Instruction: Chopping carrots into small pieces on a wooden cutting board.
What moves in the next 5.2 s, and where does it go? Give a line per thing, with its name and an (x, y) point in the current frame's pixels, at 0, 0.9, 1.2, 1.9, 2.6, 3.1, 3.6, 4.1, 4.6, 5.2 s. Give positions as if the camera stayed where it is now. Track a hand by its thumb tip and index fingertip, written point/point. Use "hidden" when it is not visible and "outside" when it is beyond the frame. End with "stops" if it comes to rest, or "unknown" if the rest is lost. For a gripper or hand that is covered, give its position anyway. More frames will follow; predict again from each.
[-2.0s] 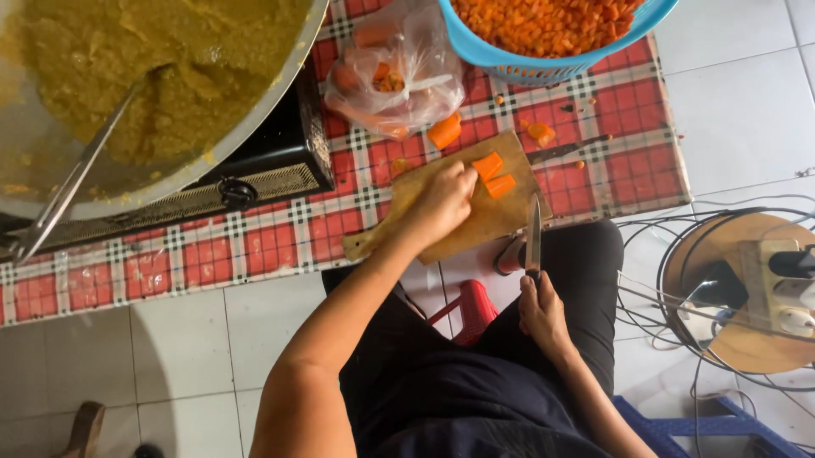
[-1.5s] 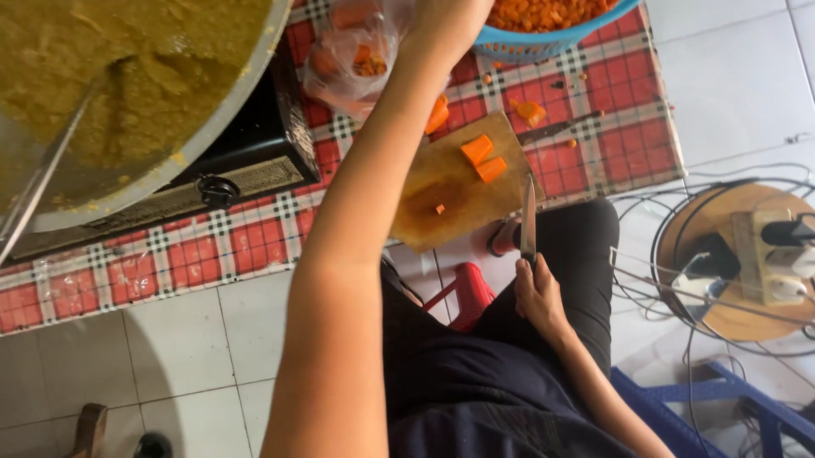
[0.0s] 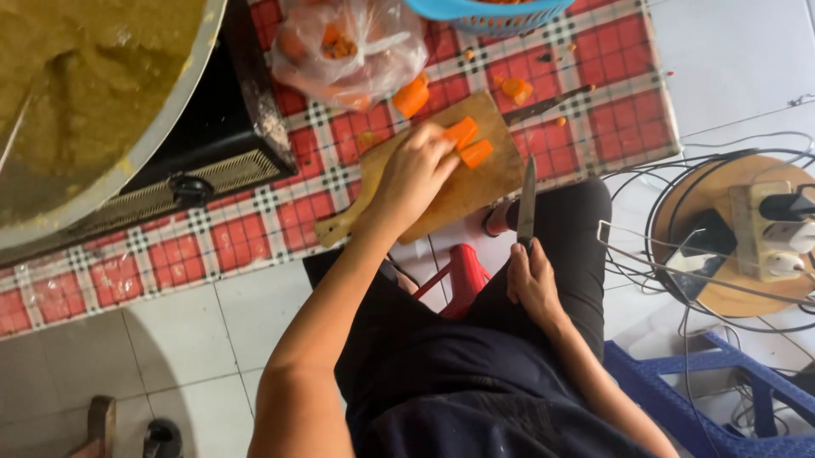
kitchen knife with black handle: (526, 211) (523, 219) (521, 222) (520, 228) (514, 227) (515, 227) (516, 224) (491, 209) (480, 205) (475, 204)
thick carrot chunk: (461, 131) (461, 131) (461, 131) (442, 166) (417, 161) (407, 174) stops
carrot piece: (476, 153) (476, 153) (476, 153) (476, 153) (476, 153) (476, 153) (463, 159) (452, 182) (460, 180) (459, 182)
left hand: (477, 90)/(473, 75) (466, 7)/outside unknown
right hand: (514, 252)/(510, 259) (514, 255)/(508, 267) (514, 256)/(507, 269) (512, 266)/(510, 277) (508, 266)/(507, 280) (509, 265)/(509, 279) (511, 270)/(512, 270) (501, 258)/(506, 247) (496, 253)/(503, 246) (492, 250)/(501, 244)

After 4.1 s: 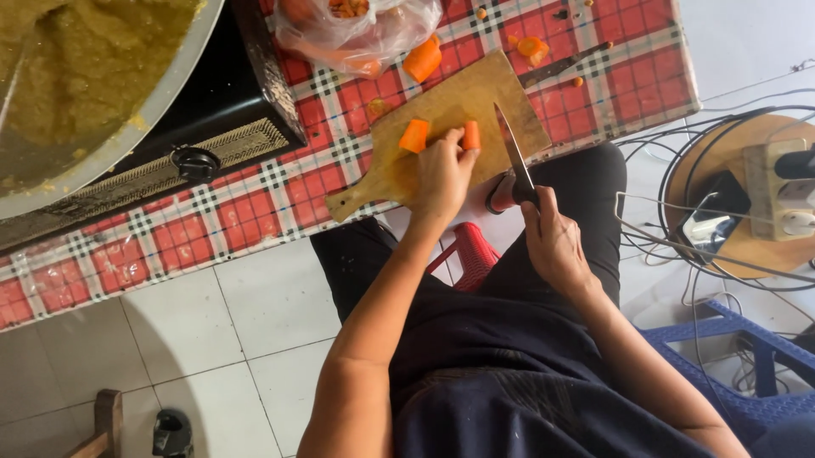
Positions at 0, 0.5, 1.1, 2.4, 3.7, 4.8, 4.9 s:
kitchen knife with black handle: (514, 158) (501, 156) (497, 153) hidden (493, 149) (482, 121) (482, 118)
carrot piece: (471, 135) (479, 132) (479, 133) (482, 117) stops
left hand: (479, 152)/(466, 138) (484, 148)/(467, 129) (488, 150)/(470, 144) (567, 155)/(563, 117) (470, 100)/(453, 64) (575, 121)/(566, 109) (573, 119)/(563, 106)
right hand: (525, 207)/(529, 197) (519, 205)/(525, 197) (516, 199)/(524, 194) (519, 206)/(523, 222) (502, 189)/(516, 193) (515, 193)/(522, 185) (516, 195)/(524, 186)

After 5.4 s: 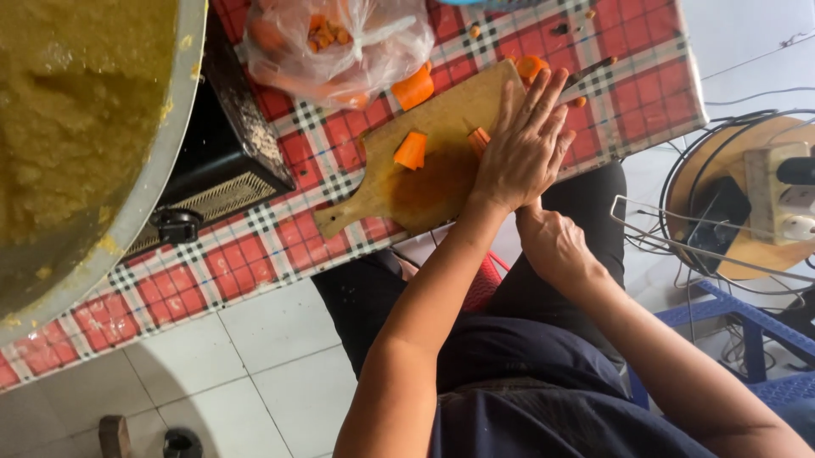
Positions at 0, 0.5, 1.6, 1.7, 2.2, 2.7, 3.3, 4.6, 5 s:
kitchen knife with black handle: (479, 137) (498, 160) (498, 157) (510, 151) (510, 148) (507, 155) (512, 152) (498, 148) (501, 154)
left hand: (574, 130)/(563, 106) (462, 160)/(482, 130) (477, 153)/(467, 142) (483, 152)/(476, 140) (484, 147)/(469, 139) (486, 135)/(474, 134) (489, 140)/(472, 132) (482, 142)/(464, 146) (479, 136)/(463, 144)
right hand: (527, 219)/(534, 202) (517, 206)/(533, 207) (519, 206)/(528, 200) (524, 204)/(530, 188) (530, 197)/(535, 179) (529, 208)/(543, 204) (533, 203)/(546, 198) (519, 200)/(532, 200) (521, 206)/(535, 208)

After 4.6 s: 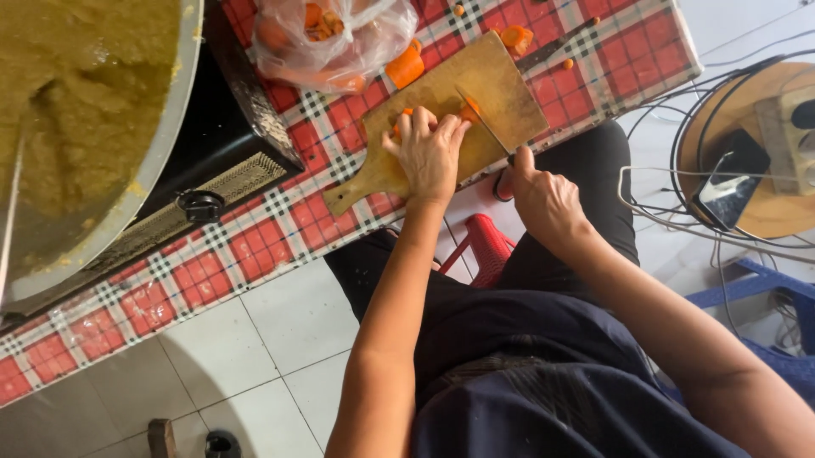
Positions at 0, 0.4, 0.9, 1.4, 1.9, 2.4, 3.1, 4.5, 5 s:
kitchen knife with black handle: (486, 126) (490, 131) (487, 132) (488, 133) (490, 140) (487, 140) (482, 142) (485, 149) (475, 140)
left hand: (470, 121)/(453, 127) (468, 116)/(452, 125) (469, 116)/(453, 127) (472, 118)/(455, 125) (464, 120)/(452, 126) (458, 128)/(446, 128) stops

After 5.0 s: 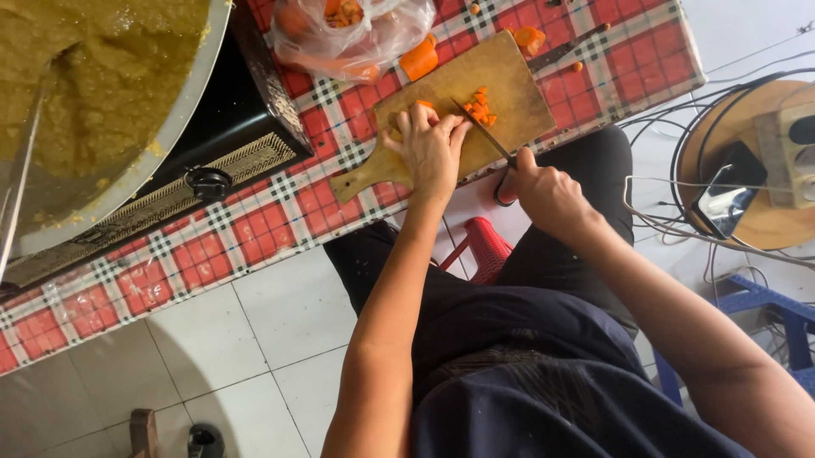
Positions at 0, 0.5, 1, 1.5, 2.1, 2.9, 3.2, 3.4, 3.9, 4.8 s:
kitchen knife with black handle: (486, 134) (494, 141) (497, 144) (491, 145) (491, 135) (494, 135) (492, 140) (498, 135) (515, 137) (494, 134)
thick carrot chunk: (423, 108) (423, 108) (423, 108) (423, 108) (422, 112) (421, 118) (425, 117) (460, 124) (462, 106) (462, 106)
carrot piece: (478, 109) (477, 110) (477, 111) (474, 107) (473, 108) (482, 108) (482, 108) (482, 108) (485, 103) (476, 93)
left hand: (470, 121)/(458, 123) (463, 125)/(451, 121) (463, 125)/(453, 127) (461, 124)/(451, 128) (463, 120)/(453, 123) (437, 131)/(409, 113) (448, 124)/(420, 115) (483, 133)/(450, 121) (504, 110)/(482, 104) (484, 108)/(471, 79)
right hand: (511, 178)/(526, 175) (519, 181)/(535, 176) (528, 185)/(531, 184) (535, 188)/(531, 184) (516, 173)/(532, 172) (516, 177)/(533, 174) (517, 183)/(532, 178) (521, 178)/(534, 177) (534, 171)/(543, 162) (499, 168)/(505, 174)

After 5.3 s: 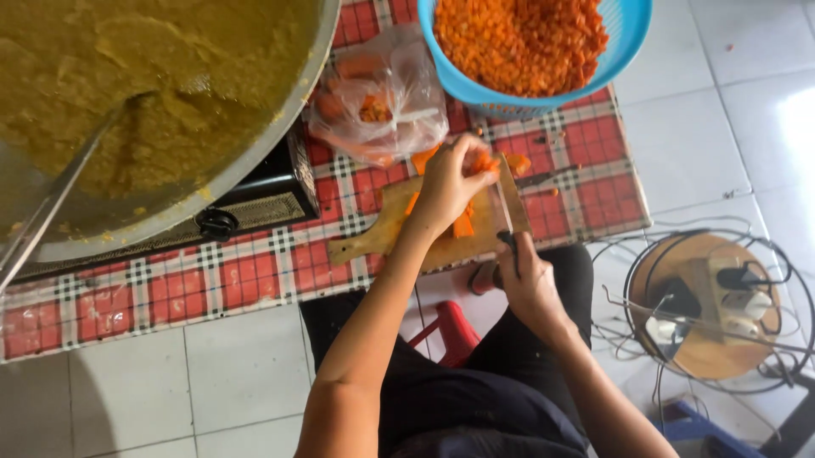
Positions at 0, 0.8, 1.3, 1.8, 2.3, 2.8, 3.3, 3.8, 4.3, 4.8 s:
kitchen knife with black handle: (511, 206) (589, 102) (550, 188) (516, 230) (479, 232) (487, 224) (556, 127) (534, 240) (550, 235) (548, 232)
small bunch of diced carrot bits: hidden (497, 194) (497, 194) (467, 203) (463, 202) (465, 182) hidden hidden hidden hidden
left hand: (502, 180)/(486, 154) (511, 40)/(494, 51) (495, 110)/(492, 109) (457, 223)/(444, 202) (462, 202)/(459, 184) (472, 189)/(467, 181) (498, 86)/(499, 80) (461, 213)/(459, 205) (487, 184)/(497, 181) (486, 197)/(494, 195)
right hand: (498, 247)/(503, 244) (589, 158)/(596, 152) (552, 238)/(559, 231) (520, 267)/(525, 275) (486, 268)/(488, 271) (489, 262)/(493, 269) (544, 176)/(554, 174) (532, 278)/(533, 282) (541, 274)/(541, 278) (538, 271)/(537, 275)

